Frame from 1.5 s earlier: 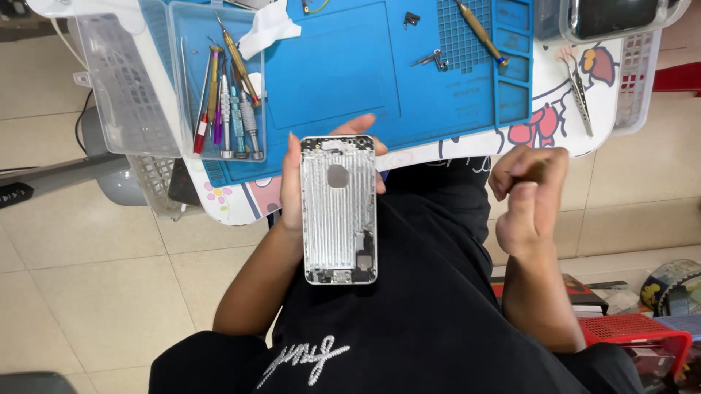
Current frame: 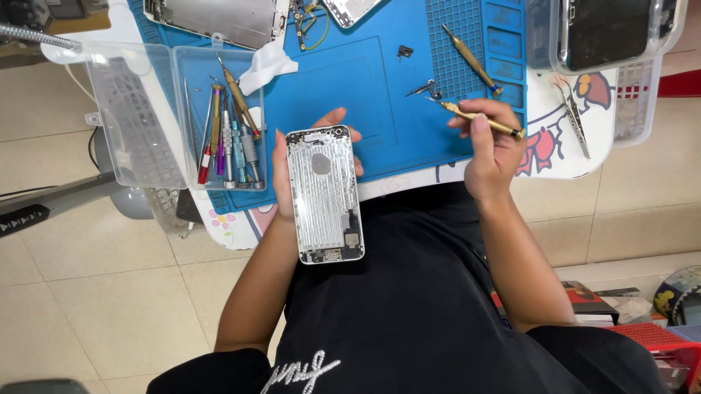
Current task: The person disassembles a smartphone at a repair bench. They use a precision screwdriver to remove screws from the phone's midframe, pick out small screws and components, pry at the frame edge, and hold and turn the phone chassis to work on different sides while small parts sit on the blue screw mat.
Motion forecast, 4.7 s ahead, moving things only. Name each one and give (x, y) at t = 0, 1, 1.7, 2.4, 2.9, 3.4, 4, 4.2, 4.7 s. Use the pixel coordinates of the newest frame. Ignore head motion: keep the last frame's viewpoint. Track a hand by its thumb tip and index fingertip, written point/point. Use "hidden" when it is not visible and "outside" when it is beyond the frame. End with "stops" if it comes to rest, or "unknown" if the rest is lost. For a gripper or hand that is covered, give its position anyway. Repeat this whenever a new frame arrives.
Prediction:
gold precision screwdriver: (478, 118) (461, 92) (470, 82) (465, 82) (463, 82) (462, 82) (465, 96) (461, 122) (450, 139)
left hand: (275, 128)/(343, 110) (275, 114)/(345, 99) stops
right hand: (479, 115)/(468, 105) (446, 84)/(448, 70) (474, 72)/(455, 65) (466, 69)/(448, 66) (464, 70)/(446, 67) (463, 70)/(445, 67) (463, 87)/(453, 81) (445, 119)/(448, 113) (433, 128)/(432, 131)

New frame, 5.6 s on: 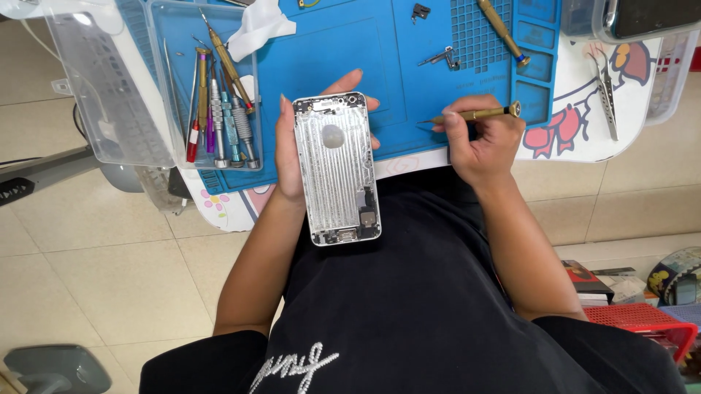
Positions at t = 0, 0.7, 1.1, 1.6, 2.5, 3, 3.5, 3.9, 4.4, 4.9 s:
silver phone chassis: (337, 169) (365, 164) (356, 153) (354, 135) (341, 130) (341, 139) stops
gold precision screwdriver: (470, 116) (451, 180) (431, 160) (415, 137) (464, 130) (477, 182) (478, 245) (473, 252) (475, 260) (476, 259)
left hand: (280, 94)/(357, 73) (302, 105)/(356, 88) (306, 119)/(351, 114) (335, 175)/(354, 183) (345, 195)/(328, 190) (369, 215)/(355, 194) (403, 264)/(392, 251) (399, 266)/(388, 259) (397, 274)/(384, 263) (399, 277)/(389, 266)
right hand: (447, 109)/(448, 113) (439, 184)/(431, 161) (420, 161)/(407, 139) (404, 138)/(392, 121) (450, 129)/(440, 110) (481, 182)/(458, 170) (481, 250)/(453, 234) (477, 252)/(449, 238) (476, 262)/(444, 242) (476, 262)/(446, 244)

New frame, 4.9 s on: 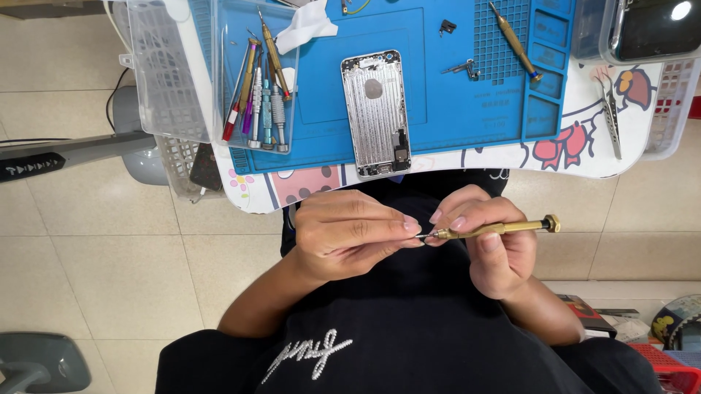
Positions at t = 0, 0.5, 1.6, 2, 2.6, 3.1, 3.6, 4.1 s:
silver phone chassis: (376, 114) (376, 114) (379, 126) (414, 156) (464, 281) (482, 307) (484, 301) (484, 301)
gold precision screwdriver: (489, 229) (490, 224) (436, 145) (487, 145) (523, 201) (528, 222) stops
left hand: (418, 242)/(411, 226) (418, 236)/(409, 204) (358, 142)/(350, 124) (382, 168)/(384, 154) (387, 246)/(396, 234) (401, 247)/(420, 243) (404, 241)/(418, 234) (405, 238)/(412, 230)
right hand: (488, 235)/(460, 221) (495, 226)/(464, 216) (425, 141)/(410, 130) (478, 147)/(463, 138) (480, 218)/(512, 208) (486, 244)/(518, 234) stops

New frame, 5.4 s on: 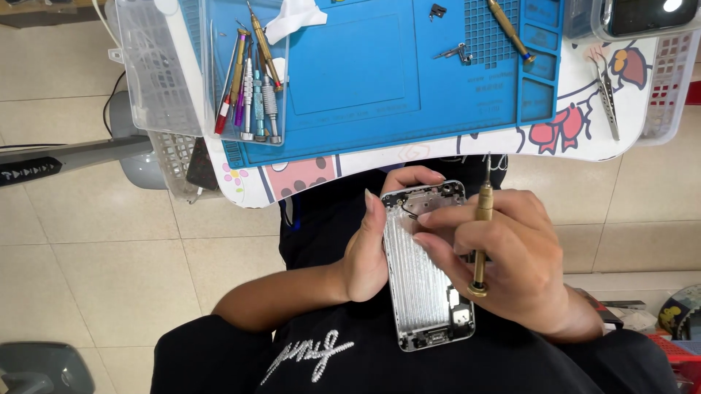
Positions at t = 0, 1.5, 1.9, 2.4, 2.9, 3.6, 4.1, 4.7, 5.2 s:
silver phone chassis: (428, 266) (429, 265) (429, 266) (429, 266) (430, 268) (427, 262) (428, 244) (424, 227) (430, 218)
gold precision screwdriver: (482, 227) (465, 208) (463, 210) (463, 213) (463, 211) (511, 230) (515, 257) (489, 270) (441, 255)
left hand: (364, 196)/(433, 186) (372, 184)/(446, 181) (373, 185)/(446, 181) (374, 186)/(447, 183) (374, 187)/(446, 183) (373, 177)/(455, 173) (339, 178)/(409, 164) (343, 187)/(399, 163) (320, 192)/(384, 178)
right hand: (420, 235)/(463, 242) (431, 228)/(443, 214) (430, 228)/(440, 214) (424, 223)/(440, 217) (424, 219)/(438, 213) (494, 275)/(468, 207) (508, 260)/(507, 238) (479, 256)/(481, 236) (429, 249)/(429, 226)

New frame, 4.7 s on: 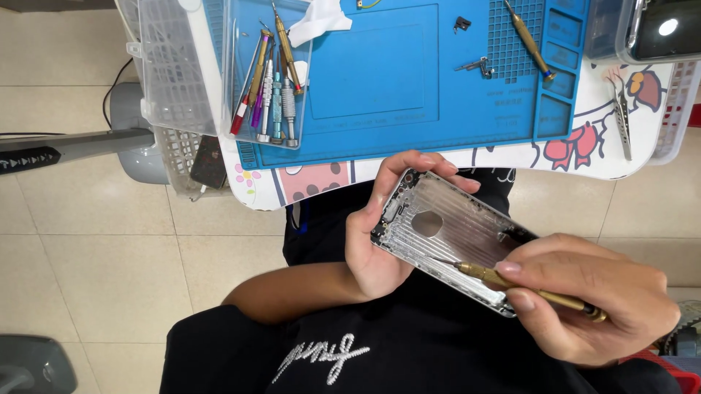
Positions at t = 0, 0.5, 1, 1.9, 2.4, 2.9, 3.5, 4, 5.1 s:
silver phone chassis: (455, 241) (464, 233) (466, 230) (461, 228) (458, 224) (456, 224) (460, 227) stops
gold precision screwdriver: (518, 287) (473, 270) (466, 258) (460, 255) (455, 259) (451, 258) (451, 257) (446, 257) (446, 259)
left hand: (373, 195)/(431, 174) (350, 199)/(417, 189) (352, 198)/(418, 182) (355, 201)/(415, 185) (356, 198)/(409, 179) (354, 200)/(407, 180) (359, 200)/(412, 178) (364, 195)/(410, 172) (368, 195)/(414, 174)
right hand: (507, 272)/(512, 252) (458, 262)/(461, 240) (445, 251)/(450, 231) (439, 253)/(442, 232) (429, 266)/(440, 237) (421, 260)/(434, 231) (429, 255)/(437, 237) (413, 259)/(428, 238) (417, 252)/(426, 239)

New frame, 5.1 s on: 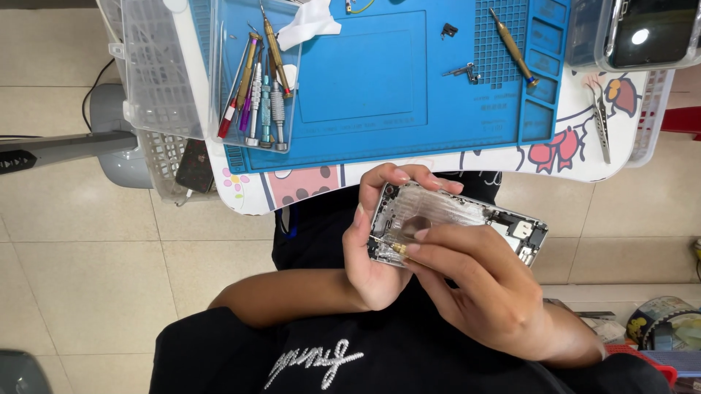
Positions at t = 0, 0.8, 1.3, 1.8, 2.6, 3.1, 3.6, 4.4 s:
silver phone chassis: (455, 238) (447, 235) (430, 275) (458, 282) (464, 277) (459, 275) (468, 277) (466, 273)
gold precision screwdriver: (438, 269) (442, 263) (548, 229) (631, 239) (604, 220) (588, 196) (574, 174) (554, 170)
left hand: (360, 207)/(405, 186) (342, 195)/(408, 179) (368, 187)/(467, 221) (467, 286)/(497, 219) (476, 302)/(483, 252) (474, 291)/(486, 242) (476, 295)/(493, 246) (475, 290)/(492, 247)
right hand: (409, 262)/(419, 250) (410, 260)/(428, 232) (585, 217)/(541, 206) (497, 248)/(563, 233) (461, 252)/(538, 225) (458, 243)/(530, 211) (463, 251)/(521, 215) (463, 244)/(511, 215)

